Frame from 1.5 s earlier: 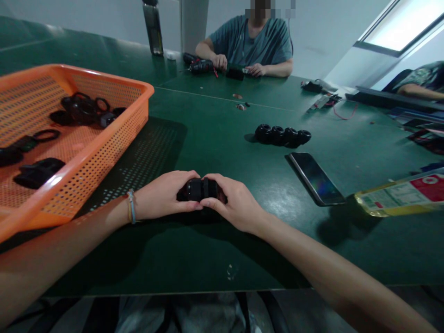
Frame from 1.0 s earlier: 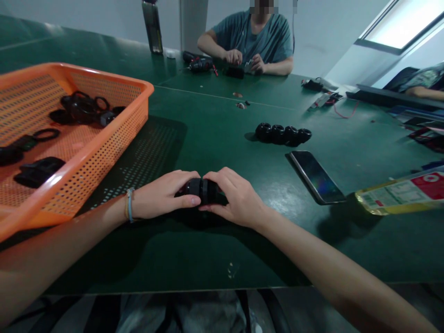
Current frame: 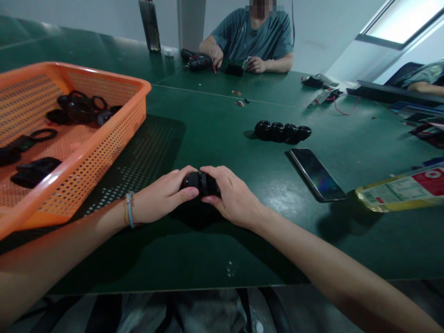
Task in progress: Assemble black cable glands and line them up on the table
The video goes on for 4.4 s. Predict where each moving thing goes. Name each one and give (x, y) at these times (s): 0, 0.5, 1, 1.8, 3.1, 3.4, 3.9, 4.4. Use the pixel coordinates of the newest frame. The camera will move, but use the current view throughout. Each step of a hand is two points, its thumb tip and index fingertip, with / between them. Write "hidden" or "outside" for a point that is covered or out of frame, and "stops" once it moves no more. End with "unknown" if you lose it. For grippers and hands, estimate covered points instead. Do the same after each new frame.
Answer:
left hand: (202, 187)/(199, 185) (201, 191)/(197, 187) (201, 195)/(197, 186) (204, 196)/(197, 186) (203, 188)/(201, 179) (205, 188)/(202, 179) (202, 180)/(202, 180) (190, 157)/(191, 188)
right hand: (199, 194)/(195, 174) (199, 192)/(199, 177) (200, 190)/(199, 180) (202, 186)/(200, 181) (203, 188)/(202, 179) (204, 186)/(200, 182) (196, 199)/(198, 176) (193, 196)/(193, 170)

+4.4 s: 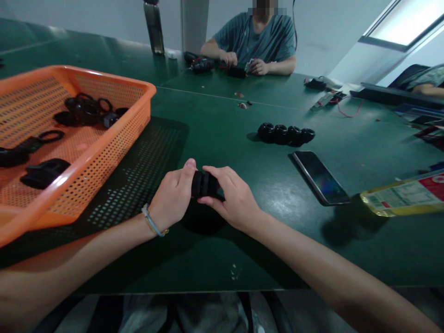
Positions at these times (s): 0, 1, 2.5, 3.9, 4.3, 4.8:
left hand: (194, 160)/(194, 190) (190, 168)/(198, 179) (190, 160)/(199, 177) (197, 157)/(197, 182) (192, 157)/(198, 184) (186, 163)/(197, 182)
right hand: (197, 198)/(198, 172) (201, 184)/(200, 179) (199, 182)/(200, 169) (196, 192)/(200, 170) (198, 198)/(195, 172) (195, 190)/(198, 176)

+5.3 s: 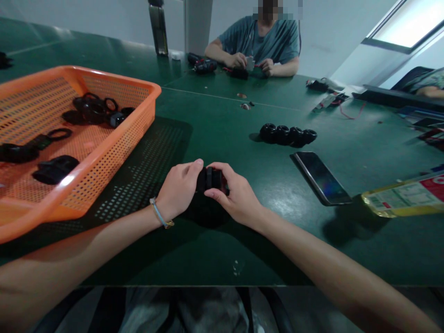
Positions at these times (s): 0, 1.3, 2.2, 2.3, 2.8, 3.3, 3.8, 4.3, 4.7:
left hand: (199, 159)/(199, 182) (199, 160)/(200, 188) (204, 156)/(206, 187) (206, 155)/(208, 187) (194, 159)/(202, 180) (202, 164)/(202, 177) (202, 151)/(204, 182) (198, 152)/(204, 180) (195, 161)/(202, 179)
right hand: (200, 187)/(203, 172) (204, 200)/(204, 175) (207, 200)/(207, 173) (207, 201)/(206, 173) (202, 187)/(204, 175) (209, 178)/(204, 179) (201, 191)/(203, 169) (201, 195)/(202, 172) (205, 186)/(206, 175)

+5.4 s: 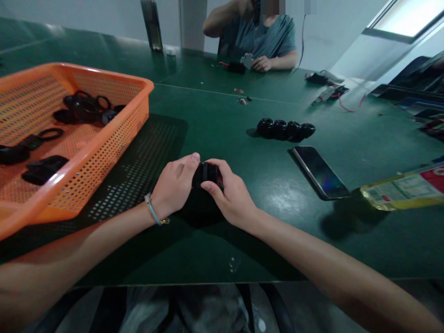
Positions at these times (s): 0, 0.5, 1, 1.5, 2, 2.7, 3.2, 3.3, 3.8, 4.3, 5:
black cable gland: (206, 174) (203, 177) (205, 175) (208, 171) (206, 180) (210, 183) (212, 181) (215, 180) (203, 182) (210, 183) (202, 182)
left hand: (198, 154)/(199, 178) (191, 152)/(199, 174) (193, 160)/(200, 172) (198, 159)/(200, 169) (204, 149)/(198, 185) (199, 166)/(204, 180) (205, 169)/(202, 180) (206, 163)/(204, 179) (194, 161)/(200, 190) (202, 171)/(200, 182) (194, 159)/(201, 187)
right hand: (199, 181)/(202, 168) (199, 187)/(200, 167) (202, 177)/(202, 172) (202, 172)/(202, 169) (215, 170)/(208, 175) (219, 168)/(215, 179) (222, 165)/(215, 180) (224, 163)/(216, 176) (215, 170)/(208, 179) (220, 168)/(215, 181) (214, 168)/(208, 179)

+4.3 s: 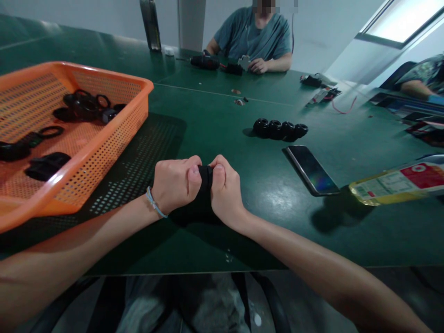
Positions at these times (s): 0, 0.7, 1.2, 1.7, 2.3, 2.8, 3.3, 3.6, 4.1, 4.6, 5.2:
black cable gland: (206, 177) (200, 177) (202, 174) (206, 167) (220, 158) (242, 137) (243, 127) stops
left hand: (199, 167)/(198, 179) (192, 157)/(198, 183) (197, 150)/(197, 173) (203, 154)/(198, 163) (204, 160)/(203, 157) (208, 165)/(207, 161) (209, 171)/(209, 164) (209, 172)/(209, 165) (199, 166)/(207, 168) (170, 134)/(163, 116) (102, 119)/(116, 107)
right hand: (216, 165)/(212, 177) (211, 165)/(205, 175) (209, 157)/(207, 172) (193, 179)/(197, 162) (215, 152)/(218, 147) (239, 140)/(241, 124) (240, 130)/(244, 116) (241, 126)/(253, 106) (194, 156)/(185, 138) (191, 157)/(183, 147) (192, 157)/(185, 147)

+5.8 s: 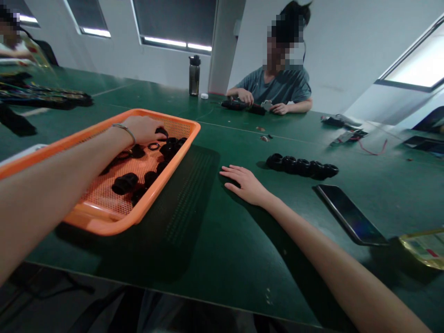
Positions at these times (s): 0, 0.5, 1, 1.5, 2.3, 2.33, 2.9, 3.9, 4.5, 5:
black gland cap nut: (160, 135) (234, 161) (220, 192) (221, 195) (221, 195) (221, 195) hidden (220, 190) (224, 187) (226, 192)
black threaded gland body: (125, 183) (125, 183) (125, 183) (125, 183) (120, 175) (121, 169) (255, 184) (244, 192) (248, 194) (245, 199)
left hand: (168, 132)/(164, 133) (232, 154)/(215, 156) (222, 188)/(209, 190) (195, 133)/(182, 133) (137, 176)/(132, 174) (138, 171)/(131, 170) (255, 196)/(251, 176) (229, 199)/(227, 187) (233, 198)/(227, 182) (233, 203)/(230, 186)
right hand: (224, 184)/(217, 174) (225, 182)/(218, 174) (225, 180)/(218, 173) (225, 181)/(218, 173) (227, 181)/(219, 174) (227, 181)/(219, 174) (237, 171)/(229, 170) (238, 203)/(231, 186) (240, 202)/(239, 188) (236, 207)/(240, 190)

